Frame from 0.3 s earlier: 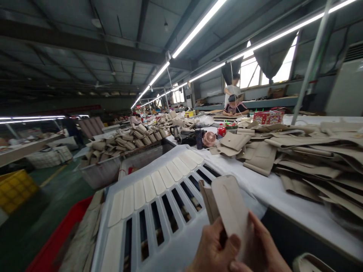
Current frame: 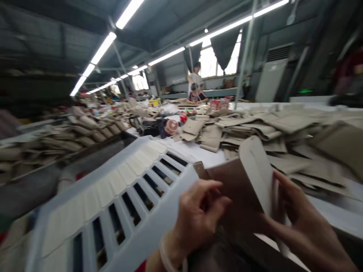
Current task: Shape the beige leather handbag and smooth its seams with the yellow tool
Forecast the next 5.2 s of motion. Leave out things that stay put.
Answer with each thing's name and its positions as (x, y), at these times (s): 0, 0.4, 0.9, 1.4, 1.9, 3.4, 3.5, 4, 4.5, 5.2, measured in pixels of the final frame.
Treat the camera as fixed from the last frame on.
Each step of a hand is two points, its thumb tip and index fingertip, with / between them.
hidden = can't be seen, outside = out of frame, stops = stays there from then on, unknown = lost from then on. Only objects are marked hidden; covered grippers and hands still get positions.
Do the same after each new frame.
beige leather handbag: (272, 249) (272, 249) (272, 249) (264, 245) (258, 243) (278, 250) (279, 250) (279, 253) stops
white oblong base panel with beige insert: (252, 185) (292, 189) (281, 205) (272, 215) (263, 226) (284, 238) stops
left hand: (224, 202)/(220, 186) (252, 189)/(245, 165) (247, 203)/(244, 198) (229, 201)/(228, 197) (229, 204)/(247, 211) (242, 202)/(243, 206) (243, 201)/(245, 207) (230, 197)/(235, 201) (228, 205)/(235, 205) (232, 206)/(239, 210)
right hand: (256, 210)/(272, 174) (304, 219)/(323, 183) (303, 234)/(311, 200) (299, 243)/(287, 204) (292, 258)/(269, 226) (250, 228)/(240, 217) (251, 228)/(241, 217) (251, 229)/(241, 216) (249, 226)/(241, 215) (249, 226)/(240, 216)

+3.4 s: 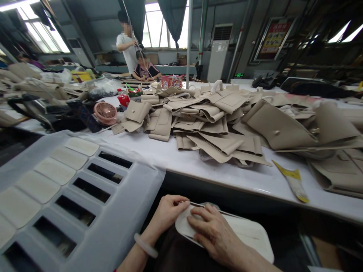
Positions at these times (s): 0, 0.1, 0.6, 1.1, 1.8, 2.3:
left hand: (189, 204)/(190, 205) (190, 202)/(192, 206) (177, 200)/(185, 197) (176, 209)/(184, 204) (179, 210)/(188, 208) (182, 210)/(188, 207)

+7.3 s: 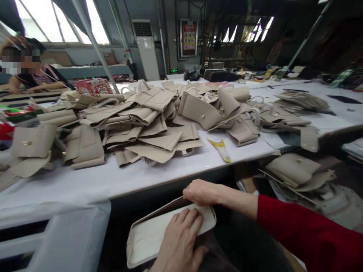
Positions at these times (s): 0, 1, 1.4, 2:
left hand: (209, 251)/(207, 222) (212, 241)/(210, 217) (211, 241)/(211, 213) (211, 248)/(212, 217)
right hand: (187, 199)/(188, 200) (203, 201)/(205, 204) (211, 208)/(217, 222) (212, 211)/(207, 219)

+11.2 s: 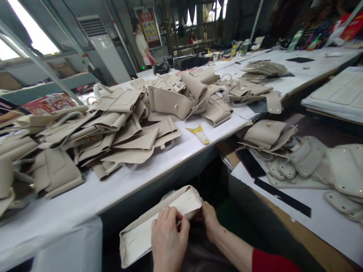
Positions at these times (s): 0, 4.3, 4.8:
beige leather handbag: (159, 225) (168, 214) (171, 208)
white oblong base panel with beige insert: (161, 227) (172, 218) (174, 212)
yellow scraper tool: (199, 134) (206, 200) (208, 208)
left hand: (182, 216)/(181, 224) (182, 171)/(192, 176) (206, 178)/(206, 205)

